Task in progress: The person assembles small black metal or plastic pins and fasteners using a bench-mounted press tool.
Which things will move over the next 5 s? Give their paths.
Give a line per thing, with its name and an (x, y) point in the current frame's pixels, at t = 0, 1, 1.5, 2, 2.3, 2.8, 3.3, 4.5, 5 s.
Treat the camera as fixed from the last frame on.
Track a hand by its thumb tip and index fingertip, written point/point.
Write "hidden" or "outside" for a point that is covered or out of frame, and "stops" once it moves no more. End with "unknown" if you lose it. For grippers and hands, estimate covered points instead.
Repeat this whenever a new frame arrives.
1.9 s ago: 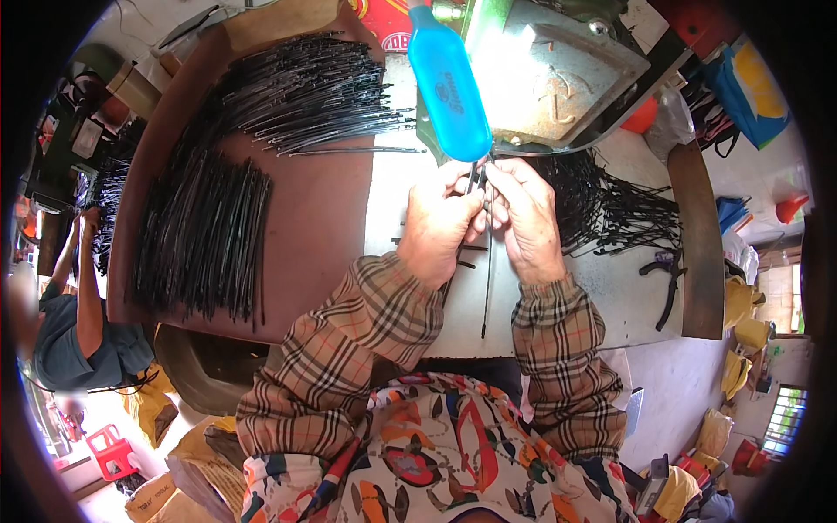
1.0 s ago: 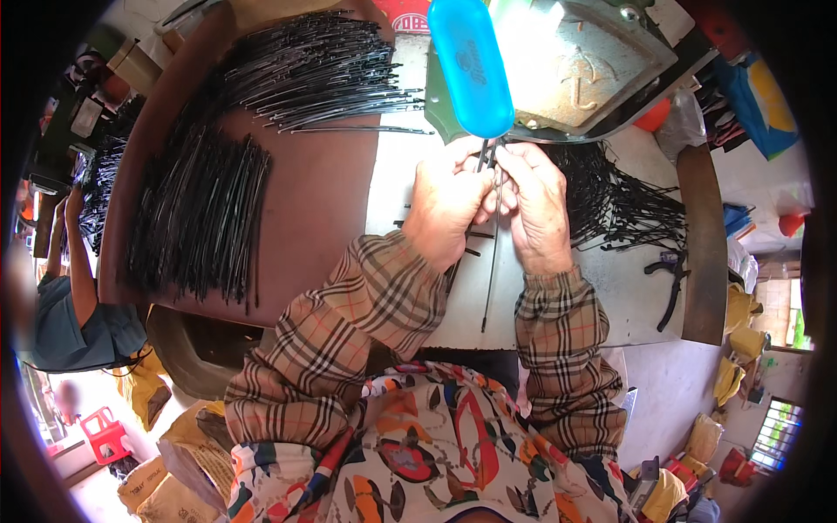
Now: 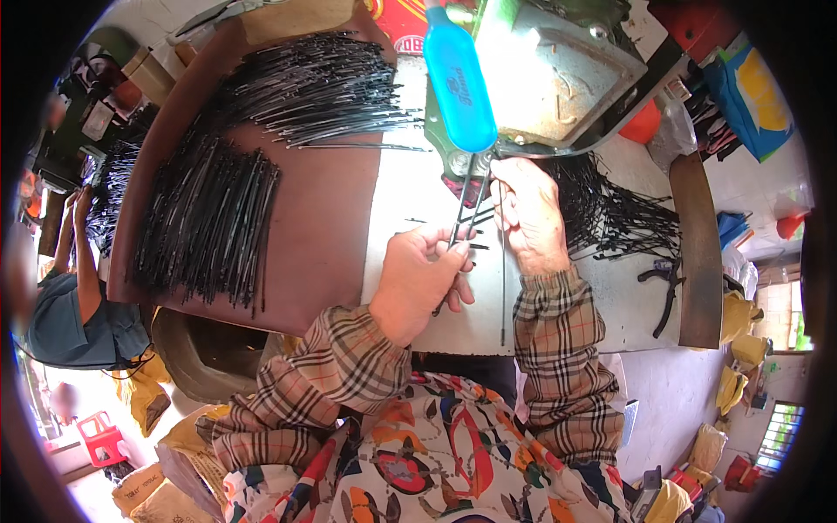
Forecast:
black folding umbrella rib assembly: (462, 220) (466, 221) (460, 214) (274, 197) (282, 227) (282, 227) hidden hidden hidden
short black metal strut: hidden hidden hidden (429, 245) (433, 250) (426, 233) (453, 273) (458, 223) (451, 205)
thin black wire link: hidden hidden hidden hidden hidden hidden hidden (503, 203) (481, 213)
left hand: (468, 244)/(472, 239) (472, 234)/(479, 236) (468, 241)/(470, 228) (270, 237)/(274, 202) (402, 266)/(400, 260) (432, 232)/(436, 232) (437, 281)/(442, 278) (469, 220)/(469, 221) (458, 202)/(457, 203)
right hand: (500, 167)/(497, 178) (495, 165)/(493, 179) (486, 175)/(477, 177) (469, 256)/(474, 249) (466, 265)/(474, 261) (462, 281)/(476, 248) (483, 286)/(483, 280) (508, 217)/(518, 213) (488, 224)/(480, 213)

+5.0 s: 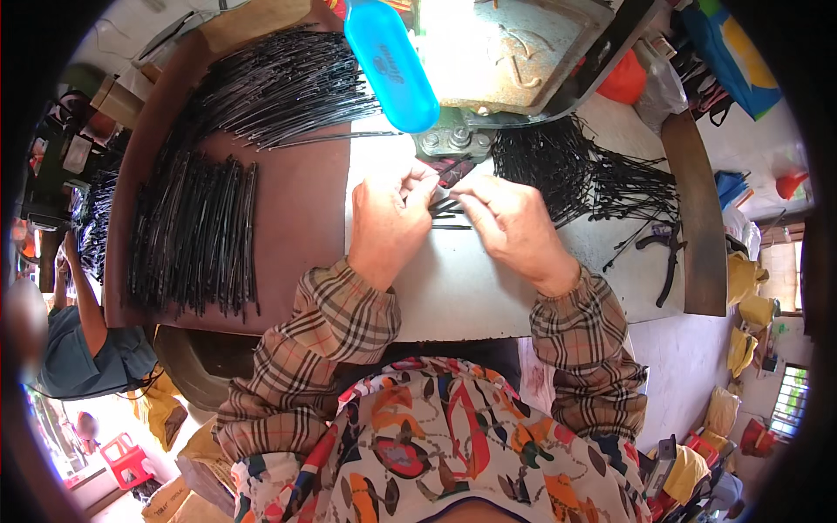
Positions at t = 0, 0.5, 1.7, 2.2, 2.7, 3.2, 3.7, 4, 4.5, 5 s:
short black metal strut: (425, 186) (437, 174) (437, 142) (440, 138) (441, 141) (438, 145) (441, 139) (443, 139) (445, 138) (446, 196)
thin black wire link: (456, 191) (466, 165) (474, 146) (481, 164) (482, 165) (479, 160) (481, 158) (485, 164) (485, 165) (460, 187)
left hand: (431, 182)/(432, 183) (435, 192)/(446, 178) (432, 142)/(440, 128) (429, 140)/(439, 130) (440, 144)/(442, 132) (431, 150)/(437, 140) (431, 141)/(438, 129) (432, 140)/(438, 132) (430, 148)/(433, 141) (438, 181)/(433, 182)
right hand: (465, 203)/(455, 192) (478, 182)/(469, 163) (474, 144)/(470, 144) (475, 150)/(468, 149) (474, 150)/(469, 148) (475, 153)/(471, 150) (476, 143)/(469, 143) (475, 145)/(470, 145) (477, 145)/(469, 146) (465, 191)/(467, 176)

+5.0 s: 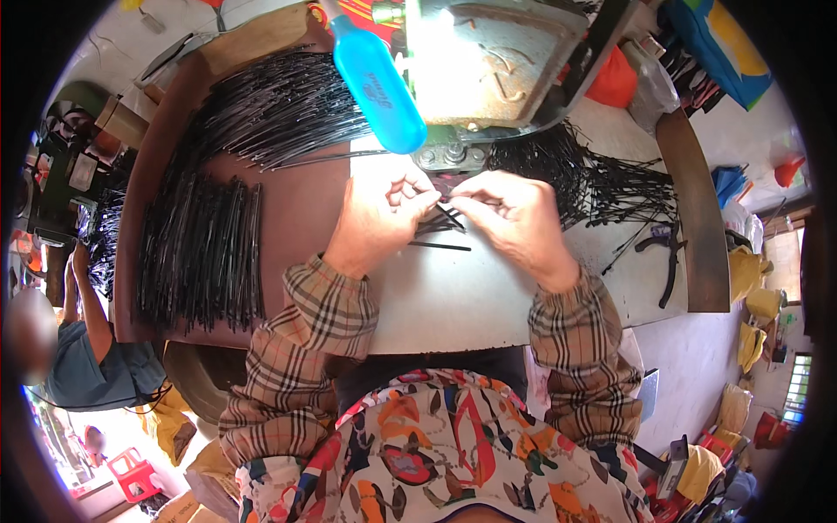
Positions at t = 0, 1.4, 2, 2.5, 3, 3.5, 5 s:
short black metal strut: (445, 211) (489, 211) (470, 210) (466, 210) (474, 186) (475, 186) (481, 175)
long black umbrella rib: (332, 157) (362, 161) (436, 195) (436, 195) (442, 174) (439, 172) (417, 194)
left hand: (436, 196)/(431, 198) (405, 160)/(420, 148) (433, 206)/(441, 189) (438, 208)/(442, 183) (442, 184)/(445, 165) (433, 178)/(439, 159) (402, 210)/(404, 206)
right hand: (463, 205)/(464, 190) (484, 188)/(474, 185) (463, 191)/(452, 185) (459, 189)/(451, 184) (465, 167)/(458, 164) (466, 168)/(456, 161) (481, 162)/(475, 172)

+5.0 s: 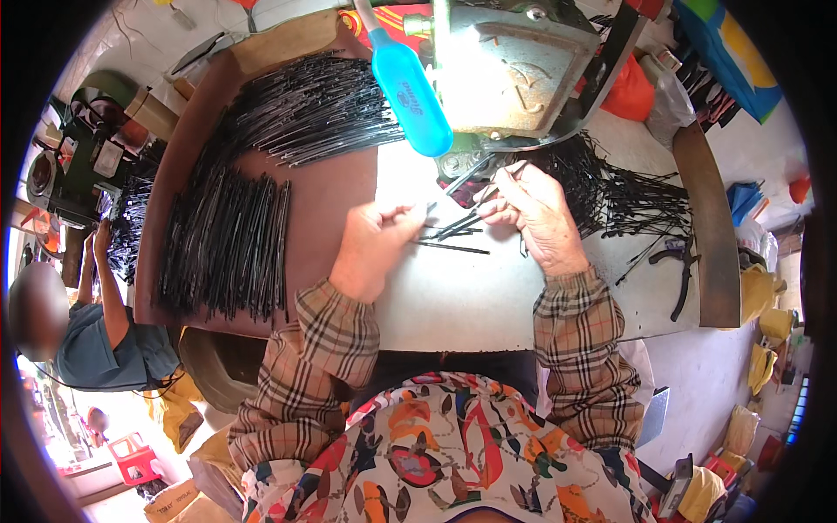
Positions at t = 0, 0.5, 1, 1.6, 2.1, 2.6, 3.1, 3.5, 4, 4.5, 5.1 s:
short black metal strut: (501, 183) (518, 177) (522, 164) (527, 159) (528, 159) (525, 157) (506, 230) hidden hidden hidden hidden
long black umbrella rib: (439, 197) (449, 181) (450, 165) (439, 165) (453, 160) (448, 160) (442, 207) (402, 223) (448, 232) (451, 227) (457, 220)
left hand: (424, 213)/(427, 210) (448, 183)/(446, 180) (453, 163)/(456, 154) (462, 148)/(461, 148) (460, 152)/(455, 154) (446, 145)/(443, 163) (408, 200)/(411, 190) (381, 177)/(402, 170) (464, 204)/(464, 182) (469, 205)/(472, 172) (480, 195)/(478, 160)
right hand: (502, 170)/(496, 180) (510, 172)/(510, 173) (517, 157)/(513, 155) (526, 151)/(519, 147) (525, 152)/(519, 149) (520, 148)/(514, 148) (508, 236)/(512, 233) (638, 265)/(635, 253) (500, 205)/(499, 190) (483, 181)/(476, 182) (487, 167)/(479, 174)

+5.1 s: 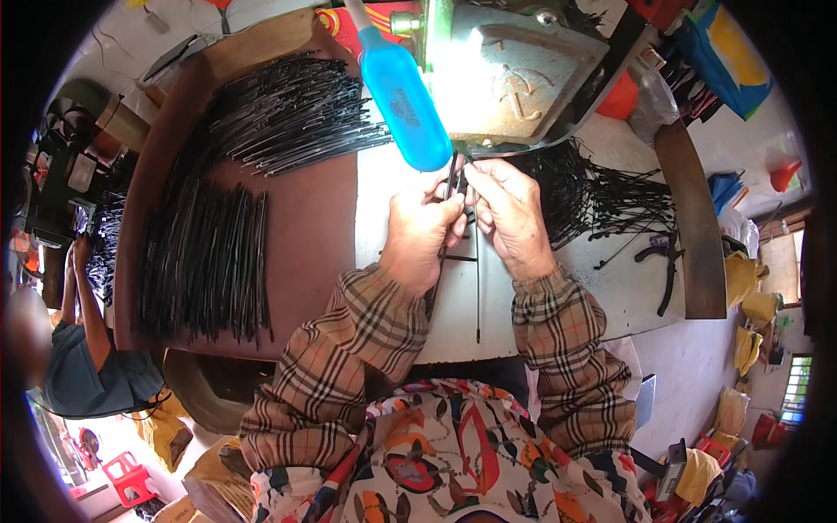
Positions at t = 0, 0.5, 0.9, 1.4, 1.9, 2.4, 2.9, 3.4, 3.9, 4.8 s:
long black umbrella rib: (445, 229) (437, 243) (425, 239) (432, 235) (431, 228) (440, 236) (426, 227) (272, 273) stops
short black metal strut: (452, 258) (452, 258) (452, 258) (452, 258) (452, 258) (452, 258) (452, 258) (430, 260) (430, 247) (480, 236)
left hand: (466, 202)/(462, 165) (456, 208)/(466, 197) (440, 252)/(441, 251) (449, 236)/(455, 230) (450, 230)/(450, 237) (454, 235)/(460, 239) (434, 249)/(440, 243) (366, 276)/(368, 269) (424, 239)/(434, 234) (480, 232)/(491, 215)
right hand: (473, 172)/(464, 180) (474, 167)/(470, 178) (473, 167)/(473, 178) (467, 171)/(465, 172) (469, 165)/(462, 172) (472, 169)/(470, 181) (449, 193)/(444, 198) (463, 259)/(470, 253) (549, 211)/(559, 209) (540, 279)/(544, 281)

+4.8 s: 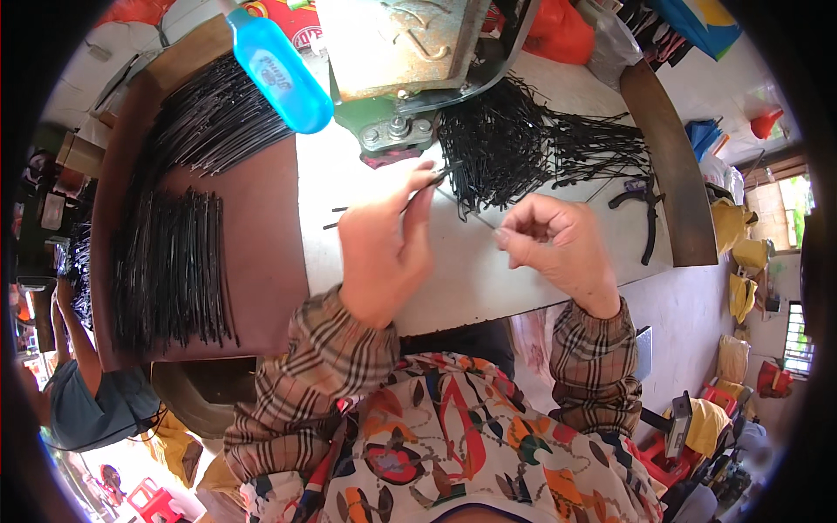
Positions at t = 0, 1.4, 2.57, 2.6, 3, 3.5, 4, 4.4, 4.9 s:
short black metal strut: (416, 195) (383, 162) (381, 142) (379, 142) (383, 137) (385, 133) (387, 132) (445, 187) (442, 180)
thin black wire link: (479, 218) (415, 158) (418, 141) (418, 140) (421, 141) (430, 154) (430, 150) hidden hidden
left hand: (424, 193)/(433, 172) (385, 167)/(387, 155) (380, 144)/(387, 132) (379, 144)/(386, 132) (382, 141)/(388, 126) (379, 146)/(386, 132) (380, 149)/(382, 133) (356, 154)/(371, 155) (409, 197)/(404, 203)
right hand: (501, 235)/(507, 238) (419, 158)/(410, 154) (418, 135)/(406, 140) (418, 135)/(406, 141) (419, 132)/(408, 138) (419, 138)/(415, 143) (426, 138)/(420, 139) (450, 201)/(443, 156) (445, 166)/(441, 170)

